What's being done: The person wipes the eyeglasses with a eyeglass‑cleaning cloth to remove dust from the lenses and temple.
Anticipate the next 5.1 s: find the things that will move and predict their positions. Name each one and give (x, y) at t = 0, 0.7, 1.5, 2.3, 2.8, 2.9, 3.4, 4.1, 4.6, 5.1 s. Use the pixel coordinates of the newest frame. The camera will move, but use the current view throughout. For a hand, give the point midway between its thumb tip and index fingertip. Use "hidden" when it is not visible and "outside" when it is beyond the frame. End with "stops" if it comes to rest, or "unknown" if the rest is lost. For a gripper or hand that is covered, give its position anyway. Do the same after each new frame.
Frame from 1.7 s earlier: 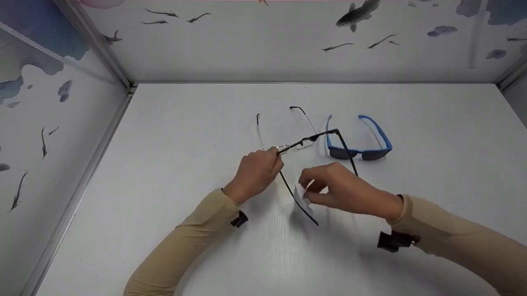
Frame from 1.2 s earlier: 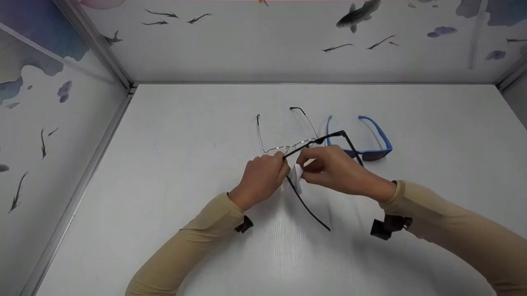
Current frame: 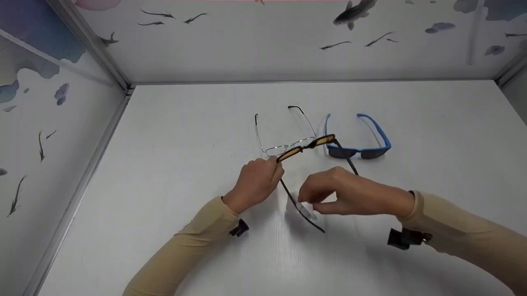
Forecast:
black-framed glasses with orange lenses: (306, 147) (296, 143) (297, 144) (303, 151) (305, 153) (305, 153) (299, 148) (260, 126) (235, 131) (206, 112)
white cleaning cloth: (306, 210) (321, 233) (298, 230) (291, 204) (286, 195) (287, 196) (303, 219) (342, 202) (372, 184) (385, 186)
left hand: (281, 172) (273, 169) (274, 170) (280, 179) (283, 179) (284, 180) (279, 177) (251, 155) (222, 153) (191, 130)
right hand: (310, 207) (331, 226) (312, 218) (300, 194) (291, 184) (293, 187) (315, 210) (358, 194) (389, 177) (401, 179)

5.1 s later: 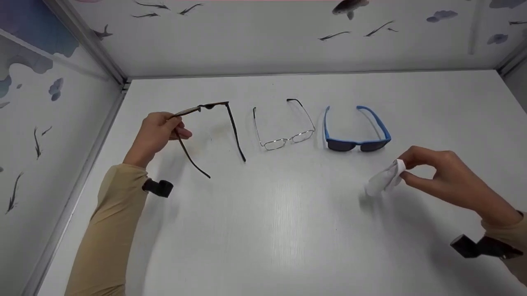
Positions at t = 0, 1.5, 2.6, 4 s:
black-framed glasses with orange lenses: (203, 106) (215, 143) stops
left hand: (188, 125) (193, 146) (194, 145) (266, 146)
right hand: (400, 172) (403, 178) (403, 178) (389, 171)

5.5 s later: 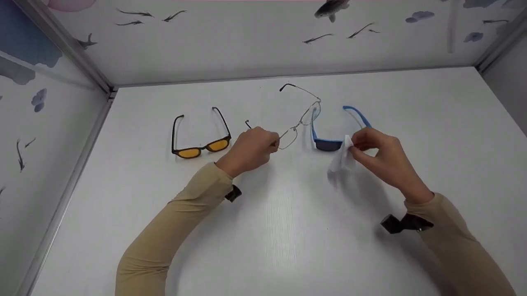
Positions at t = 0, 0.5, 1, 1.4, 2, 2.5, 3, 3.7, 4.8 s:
silver wire-framed eyeglasses: (298, 125) (317, 127) (315, 126) (320, 129) (320, 128) (323, 137) (322, 142) (320, 153) (317, 160)
white cleaning cloth: (342, 157) (317, 140) (313, 147) (301, 150) (305, 161) (306, 151) (323, 147) (344, 140) (324, 166)
left hand: (280, 151) (305, 162) (301, 159) (303, 161) (307, 160) (306, 166) (302, 172) (300, 178) (295, 181)
right hand: (354, 147) (322, 139) (319, 148) (307, 152) (309, 156) (312, 152) (328, 151) (350, 135) (328, 163)

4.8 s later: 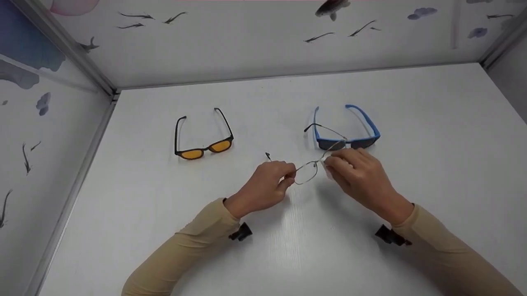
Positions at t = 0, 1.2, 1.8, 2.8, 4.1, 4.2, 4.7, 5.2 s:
silver wire-framed eyeglasses: (319, 160) (326, 162) (321, 153) (324, 142) (318, 152) (319, 152) (315, 151) (314, 151)
white cleaning cloth: (327, 166) (334, 161) (361, 158) (319, 160) (310, 165) (306, 162) (299, 171) (302, 175)
left hand: (297, 181) (304, 185) (302, 182) (309, 177) (302, 187) stops
right hand: (331, 163) (338, 164) (364, 159) (334, 165) (314, 164) (312, 163) (308, 168) (308, 172)

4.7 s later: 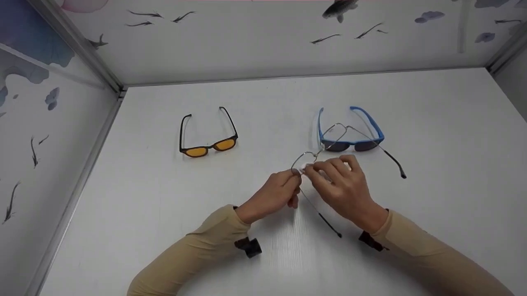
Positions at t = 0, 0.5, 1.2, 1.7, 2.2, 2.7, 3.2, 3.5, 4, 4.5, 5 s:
silver wire-framed eyeglasses: (319, 151) (318, 151) (321, 156) (321, 158) (320, 154) (321, 152) (319, 154) (319, 155) (322, 159) stops
white cleaning cloth: (303, 171) (306, 175) (300, 177) (298, 178) (320, 170) (331, 154) (337, 145) (327, 152) (336, 149) (341, 149) (342, 151)
left hand: (305, 184) (303, 185) (304, 188) (304, 189) (302, 187) (300, 183) (298, 185) (299, 188) (303, 193) (305, 196) (306, 197)
right hand: (312, 168) (311, 173) (310, 175) (306, 179) (324, 167) (335, 159) (340, 146) (333, 148) (340, 146) (344, 146) (348, 148)

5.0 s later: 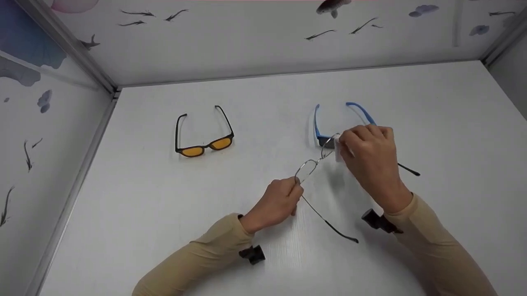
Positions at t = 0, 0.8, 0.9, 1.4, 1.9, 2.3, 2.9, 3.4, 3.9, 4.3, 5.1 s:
silver wire-framed eyeglasses: (320, 159) (322, 145) (320, 142) (307, 129) (278, 112) (277, 114) (296, 132) (294, 138) (291, 132) (286, 126) (298, 139)
white cleaning cloth: (338, 147) (343, 141) (334, 143) (313, 166) (319, 158) (343, 141) (331, 123) (331, 136) (337, 154) (335, 190) (338, 144)
left hand: (302, 194) (306, 179) (306, 175) (292, 159) (266, 145) (258, 140) (272, 152) (270, 154) (268, 152) (266, 147) (274, 159)
right hand: (343, 144) (349, 136) (343, 140) (322, 161) (332, 149) (352, 124) (341, 122) (340, 144) (342, 163) (340, 190) (343, 145)

